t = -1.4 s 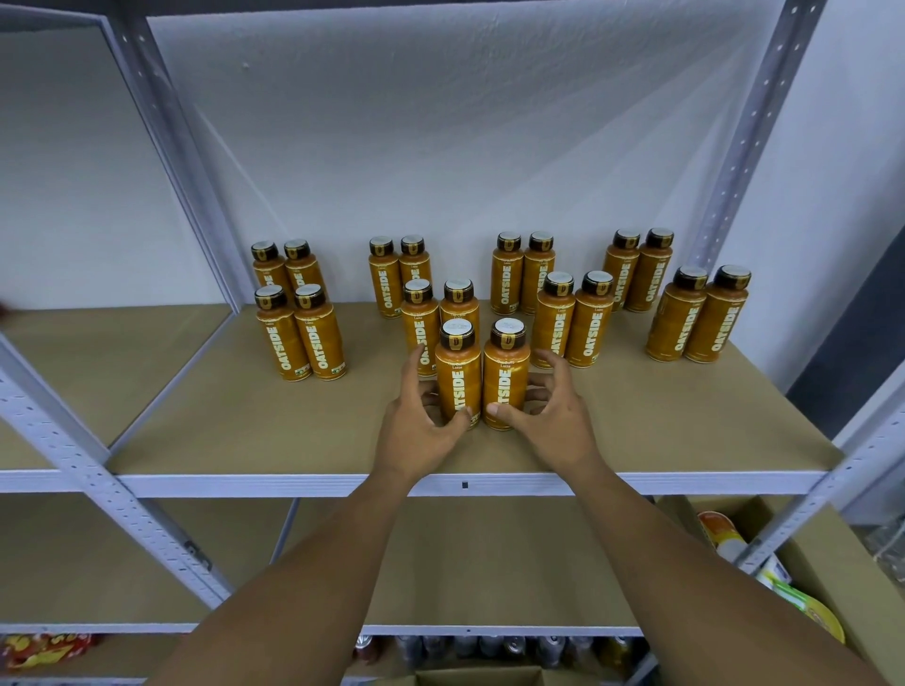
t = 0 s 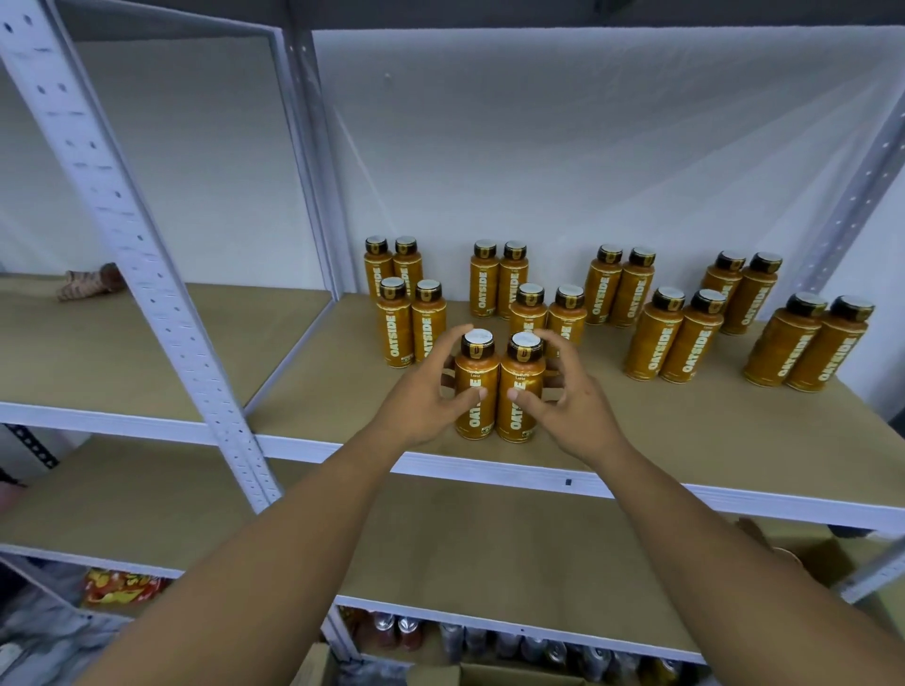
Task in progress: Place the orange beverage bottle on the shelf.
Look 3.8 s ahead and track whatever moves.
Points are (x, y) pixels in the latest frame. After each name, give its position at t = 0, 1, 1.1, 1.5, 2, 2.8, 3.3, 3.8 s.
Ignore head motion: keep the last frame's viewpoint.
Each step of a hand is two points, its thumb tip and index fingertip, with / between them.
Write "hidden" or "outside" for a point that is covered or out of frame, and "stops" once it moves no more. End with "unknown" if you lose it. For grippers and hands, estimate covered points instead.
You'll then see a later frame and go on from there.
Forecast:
orange Oatside bottle: (477, 385) (371, 381) stops
orange Oatside bottle: (522, 386) (414, 382) stops
left hand: (484, 389)/(471, 322) (379, 385)/(365, 319) (380, 385)/(367, 319) (380, 383)/(366, 316) (381, 420)/(330, 351) (497, 685)/(490, 657) outside outside
right hand: (510, 391)/(535, 329) (400, 382)/(428, 323) (400, 382)/(428, 322) (398, 382)/(429, 320) (410, 408)/(468, 346) (547, 681)/(548, 645) outside outside

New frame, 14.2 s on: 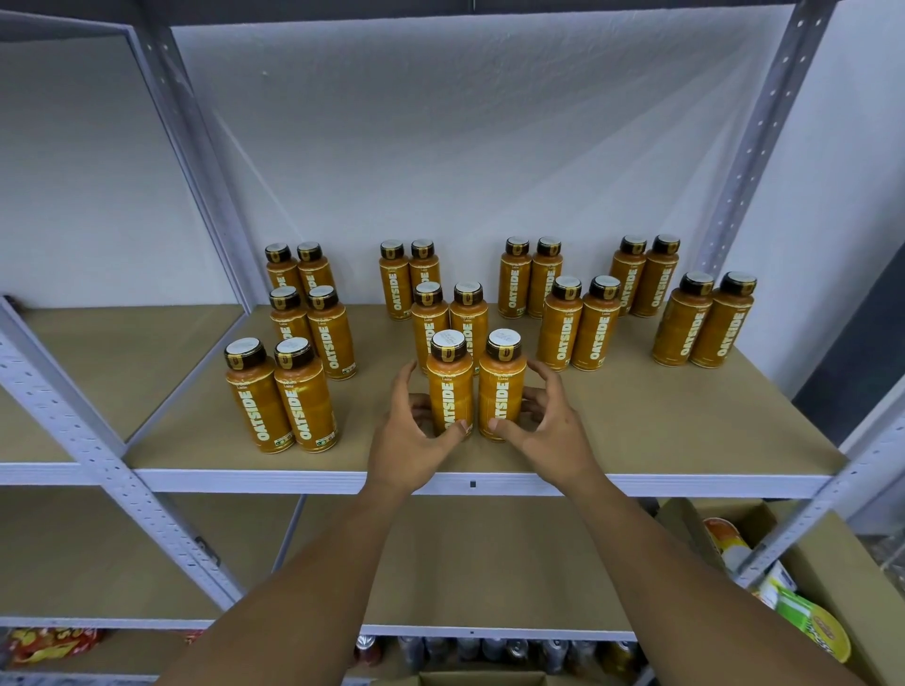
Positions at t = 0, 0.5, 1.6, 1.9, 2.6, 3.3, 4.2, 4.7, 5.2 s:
orange Oatside bottle: (450, 383) (451, 383) (429, 390) stops
orange Oatside bottle: (502, 383) (498, 383) (477, 390) stops
orange Oatside bottle: hidden hidden hidden outside outside hidden outside outside (466, 619)
orange Oatside bottle: hidden hidden hidden outside outside hidden outside outside (567, 631)
left hand: (466, 420)/(410, 360) (469, 420)/(415, 360) (439, 431)/(386, 348) (434, 499)/(402, 443) outside/(432, 673) outside outside outside/(458, 669) (500, 609)/(464, 535)
right hand: (487, 420)/(529, 359) (485, 418)/(527, 357) (465, 419)/(507, 343) (494, 486)/(517, 440) outside/(512, 662) outside outside outside/(516, 672) (543, 616)/(564, 551)

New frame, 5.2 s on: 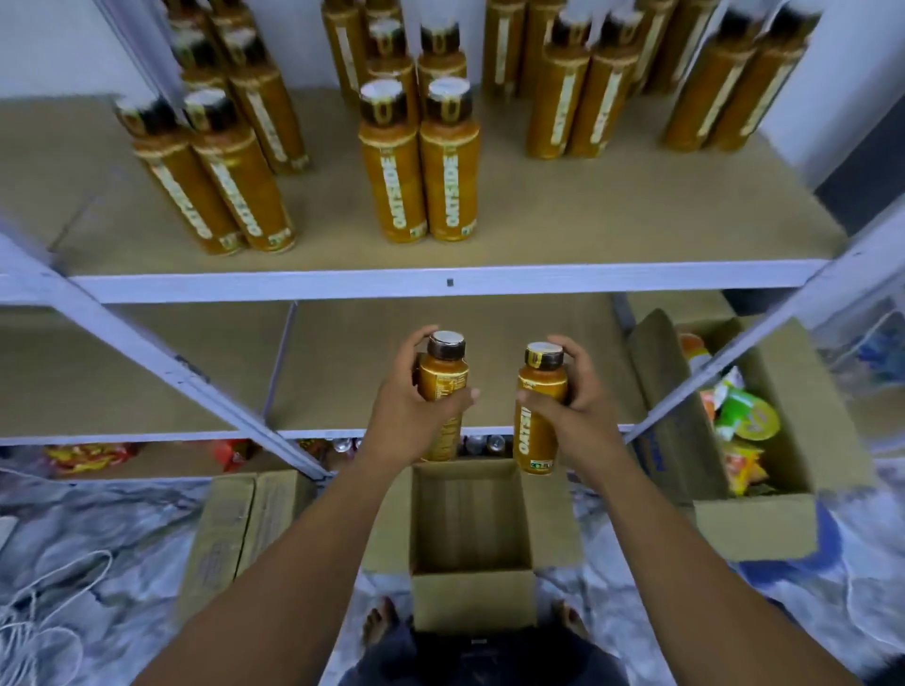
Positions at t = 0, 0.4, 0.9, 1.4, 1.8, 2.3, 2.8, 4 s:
orange Oatside bottle: (443, 396) (512, 281) (591, 172) (579, 154) stops
orange Oatside bottle: (540, 407) (609, 296) (674, 173) (673, 152) (665, 155) (655, 163) (663, 158) (653, 158)
left hand: (477, 392)/(441, 330) (552, 279)/(503, 186) (617, 183)/(578, 92) (603, 192)/(543, 115) (585, 202)/(540, 121) (586, 203)/(531, 124) (581, 201)/(531, 117) (579, 211)/(534, 123)
right hand: (518, 397)/(543, 341) (577, 279)/(628, 203) (633, 174)/(696, 84) (628, 173)/(704, 84) (626, 189)/(690, 110) (617, 208)/(671, 132) (616, 198)/(687, 122) (617, 198)/(679, 125)

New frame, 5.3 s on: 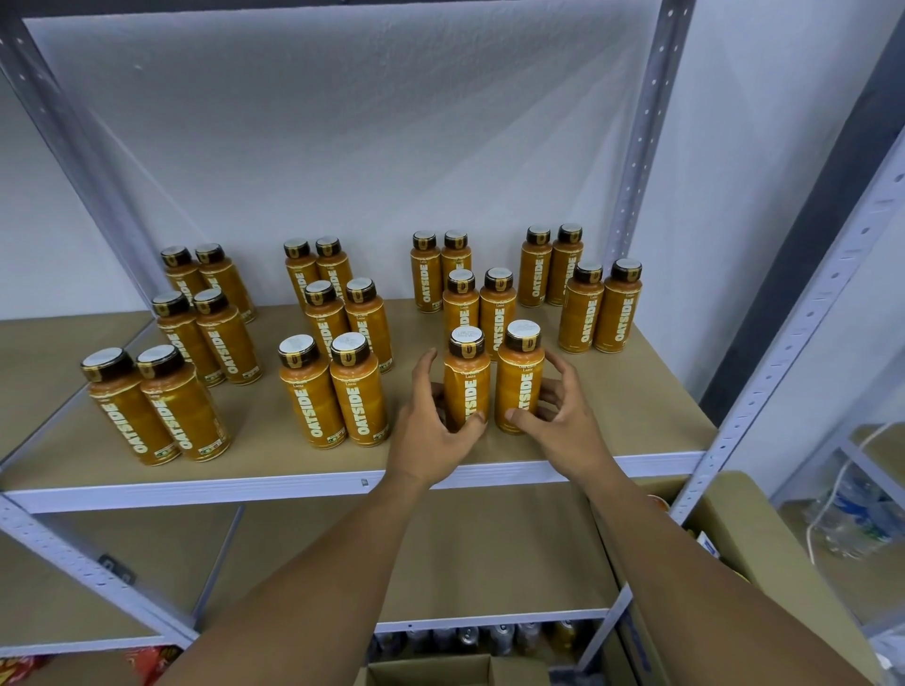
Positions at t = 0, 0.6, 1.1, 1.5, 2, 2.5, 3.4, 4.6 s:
orange Oatside bottle: (130, 407) (130, 407) (130, 407) (130, 407) (130, 407) (130, 407) (100, 411) (68, 414)
orange Oatside bottle: (182, 405) (182, 405) (182, 405) (182, 405) (182, 405) (182, 405) (158, 406) (125, 408)
left hand: (481, 411)/(430, 349) (484, 413)/(434, 350) (487, 414)/(442, 353) (482, 427)/(430, 359) (302, 429)/(303, 407) (85, 388)/(91, 348) (91, 405)/(83, 342) (54, 407)/(47, 345)
right hand: (504, 410)/(543, 350) (502, 416)/(541, 352) (503, 415)/(535, 360) (508, 417)/(554, 360) (348, 412)/(360, 388) (109, 386)/(131, 338) (117, 400)/(126, 340) (83, 403)/(104, 339)

